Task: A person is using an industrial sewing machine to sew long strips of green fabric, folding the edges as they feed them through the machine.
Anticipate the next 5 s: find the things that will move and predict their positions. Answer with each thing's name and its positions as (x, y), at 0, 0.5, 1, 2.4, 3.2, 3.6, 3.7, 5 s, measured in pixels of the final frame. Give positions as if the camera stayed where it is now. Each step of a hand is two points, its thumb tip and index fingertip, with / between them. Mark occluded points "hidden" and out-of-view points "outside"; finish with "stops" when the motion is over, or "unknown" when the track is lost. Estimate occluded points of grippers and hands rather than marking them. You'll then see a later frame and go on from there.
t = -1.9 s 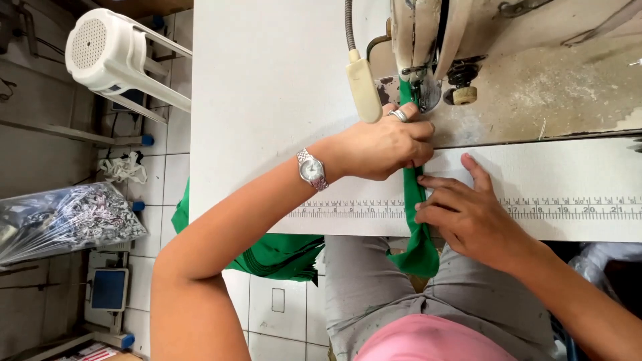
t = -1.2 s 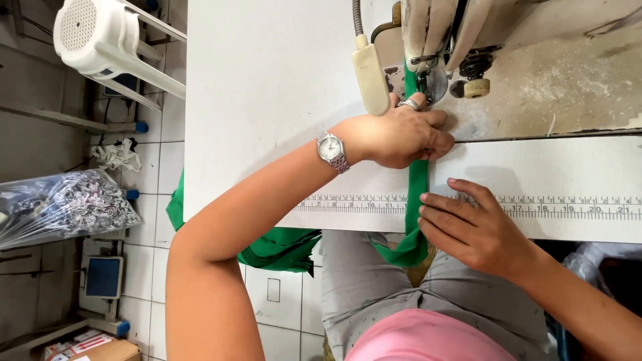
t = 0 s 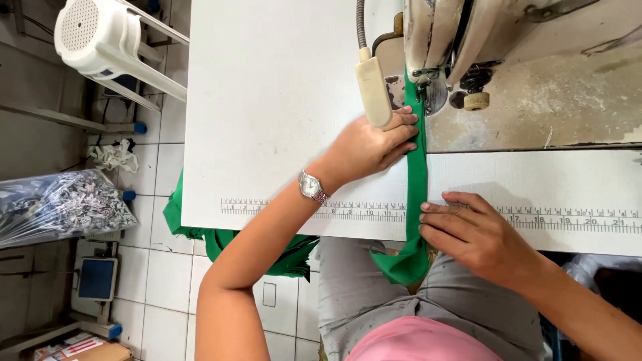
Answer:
long green fabric strip: (417, 172) (418, 174) (417, 172) (415, 165) (414, 165) (413, 161) (416, 151) (410, 115)
left hand: (414, 146)/(414, 133) (414, 118)/(426, 125) (411, 121)/(414, 127) (420, 136)/(424, 123) (417, 148)/(414, 139) (420, 143)/(426, 126) (418, 137)/(424, 120) (409, 138)/(419, 128)
right hand: (428, 227)/(423, 231) (430, 226)/(426, 232) (426, 234)/(425, 235) (418, 230)/(411, 220) (420, 211)/(413, 203) (419, 202)/(414, 193) (422, 190)/(416, 186) (415, 165)/(414, 164)

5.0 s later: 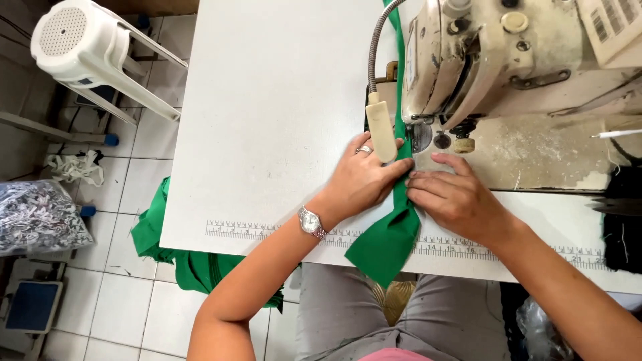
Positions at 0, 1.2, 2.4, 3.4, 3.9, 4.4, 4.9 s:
long green fabric strip: (403, 150) (400, 132) (408, 159) (406, 166) stops
left hand: (401, 171)/(410, 162) (400, 168)/(409, 162) (404, 234)/(387, 219) (392, 242)/(378, 238) (392, 247)/(381, 241) (383, 255)/(394, 246) (387, 248)/(383, 243)
right hand: (408, 196)/(406, 195) (416, 165)/(411, 166) (421, 234)/(418, 228) (418, 248)/(424, 243) (412, 261)/(404, 255) stops

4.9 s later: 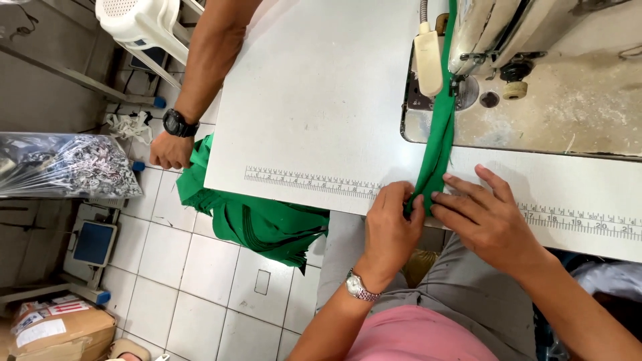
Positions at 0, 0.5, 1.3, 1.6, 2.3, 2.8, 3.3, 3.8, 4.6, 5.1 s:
long green fabric strip: (442, 118) (434, 114) (447, 110) (446, 120) (447, 128) (446, 129) (456, 114) (448, 107) (453, 105) (454, 101)
left hand: (416, 198)/(412, 192) (412, 201)/(412, 201) (423, 209)/(425, 201) (423, 203)/(429, 209) (432, 205)/(437, 211) (418, 217)/(439, 210) (436, 221)/(438, 221) (434, 207)/(437, 204) (454, 157)/(454, 162) (440, 154)/(455, 156)
right hand: (442, 211)/(433, 209) (446, 211)/(431, 204) (439, 223)/(435, 215) (444, 225)/(436, 213) (452, 227)/(449, 222) (459, 236)/(444, 226) (458, 223)/(445, 210) (448, 206)/(442, 198) (446, 203)/(440, 205) (445, 201)/(446, 208)

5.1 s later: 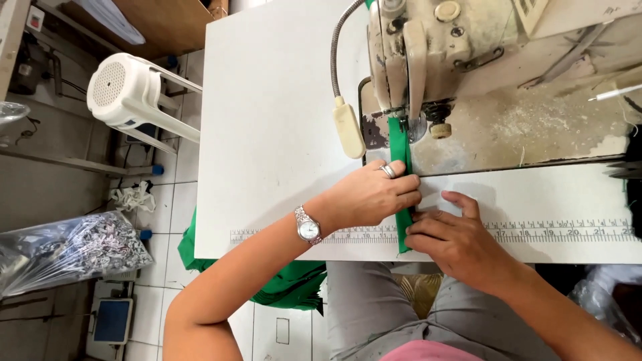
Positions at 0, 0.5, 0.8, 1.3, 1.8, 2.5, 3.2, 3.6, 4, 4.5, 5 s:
long green fabric strip: (398, 143) (400, 185) (403, 188) (400, 191) (400, 193) (400, 203) (400, 205) (402, 197) (398, 184) (389, 136) (386, 133)
left hand: (400, 194)/(414, 193) (400, 163)/(420, 164) (403, 170)/(418, 172) (398, 169)/(391, 175) (401, 176)/(398, 177) (395, 189)/(397, 191) (404, 188)/(412, 191) (411, 184)/(410, 178) (402, 169)/(403, 161) (407, 174)/(401, 168) (397, 177)/(406, 166)
right hand: (412, 241)/(416, 247) (412, 242)/(415, 247) (415, 243)/(409, 247) (411, 243)/(410, 247) (410, 248)/(405, 243) (411, 247)/(408, 246) (407, 259)/(406, 250) (409, 250)/(408, 247) (409, 248)/(405, 246) (409, 245)/(406, 248) (402, 247)/(396, 246)

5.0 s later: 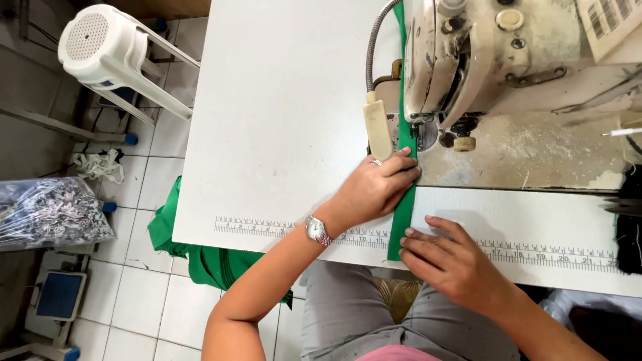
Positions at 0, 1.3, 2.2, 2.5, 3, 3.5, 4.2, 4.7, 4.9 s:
long green fabric strip: (406, 135) (407, 127) (404, 100) (404, 115) (403, 115) (401, 86) (404, 85) (402, 81) (403, 72)
left hand: (408, 182)/(419, 172) (410, 182)/(417, 166) (409, 165)/(418, 146) (412, 182)/(413, 171) (418, 184)/(422, 169) (413, 167)/(420, 154) (405, 169)/(403, 170) (388, 180)/(405, 168) (385, 175)/(405, 160)
right hand: (410, 255)/(403, 253) (410, 235)/(406, 227) (418, 209)/(412, 205) (417, 210)/(416, 206) (417, 209)/(416, 205) (412, 189)/(415, 188) (421, 178)/(418, 178) (427, 178)/(417, 173) (434, 170)/(419, 165)

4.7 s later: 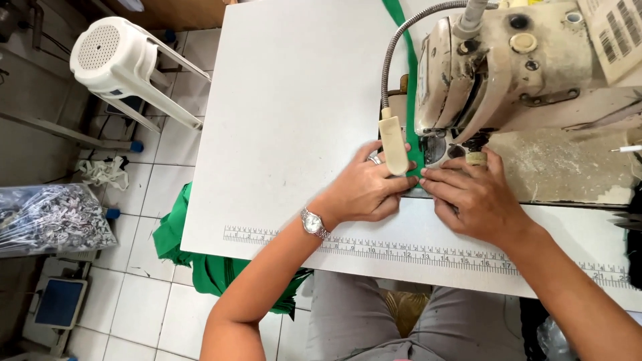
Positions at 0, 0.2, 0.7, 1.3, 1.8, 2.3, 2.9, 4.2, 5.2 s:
long green fabric strip: (411, 98) (412, 90) (412, 92) (411, 91) (410, 94) (408, 88) (395, 74) (321, 83) (306, 81)
left hand: (396, 195)/(413, 183) (393, 190)/(413, 175) (416, 181)/(413, 168) (416, 175)/(416, 171) (400, 185)/(415, 176) (393, 182)/(408, 169) (391, 171)/(407, 155) (312, 87)/(325, 110) (317, 77)/(322, 63)
right hand: (436, 193)/(425, 188) (443, 185)/(427, 180) (447, 171)/(435, 158) (434, 175)/(429, 169) (436, 177)/(429, 170) (448, 174)/(429, 165) (463, 167)/(444, 148) (462, 163)/(451, 151) (463, 160)/(453, 149)

